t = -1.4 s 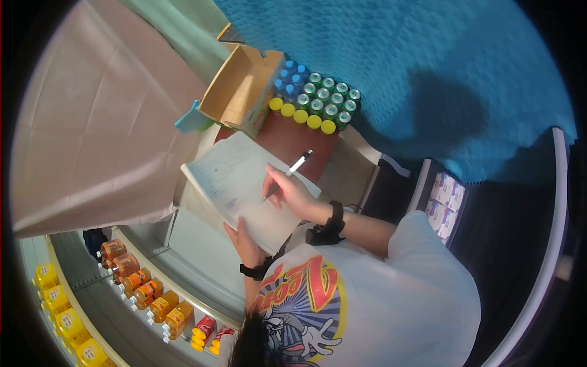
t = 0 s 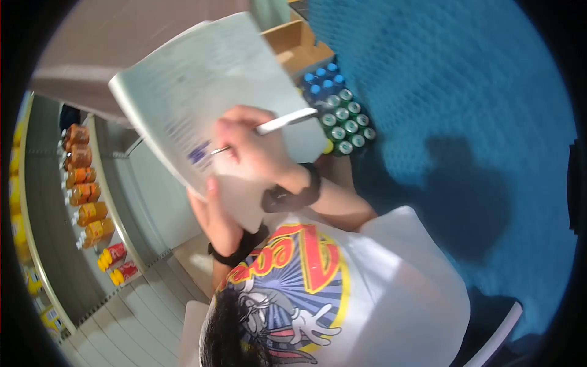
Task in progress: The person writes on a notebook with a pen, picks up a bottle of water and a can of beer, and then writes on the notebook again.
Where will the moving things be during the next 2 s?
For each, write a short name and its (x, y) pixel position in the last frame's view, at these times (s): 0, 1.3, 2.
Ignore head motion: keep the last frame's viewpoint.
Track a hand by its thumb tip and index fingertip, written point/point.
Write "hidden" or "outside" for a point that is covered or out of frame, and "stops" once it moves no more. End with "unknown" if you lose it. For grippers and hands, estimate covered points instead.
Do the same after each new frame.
white and black pen: (266, 129) (287, 136) (285, 146)
left hand: (212, 182)/(203, 164) (229, 182)/(219, 166) (227, 184)/(218, 164)
right hand: (222, 123)/(228, 148) (244, 133)/(248, 149) (230, 141)/(254, 152)

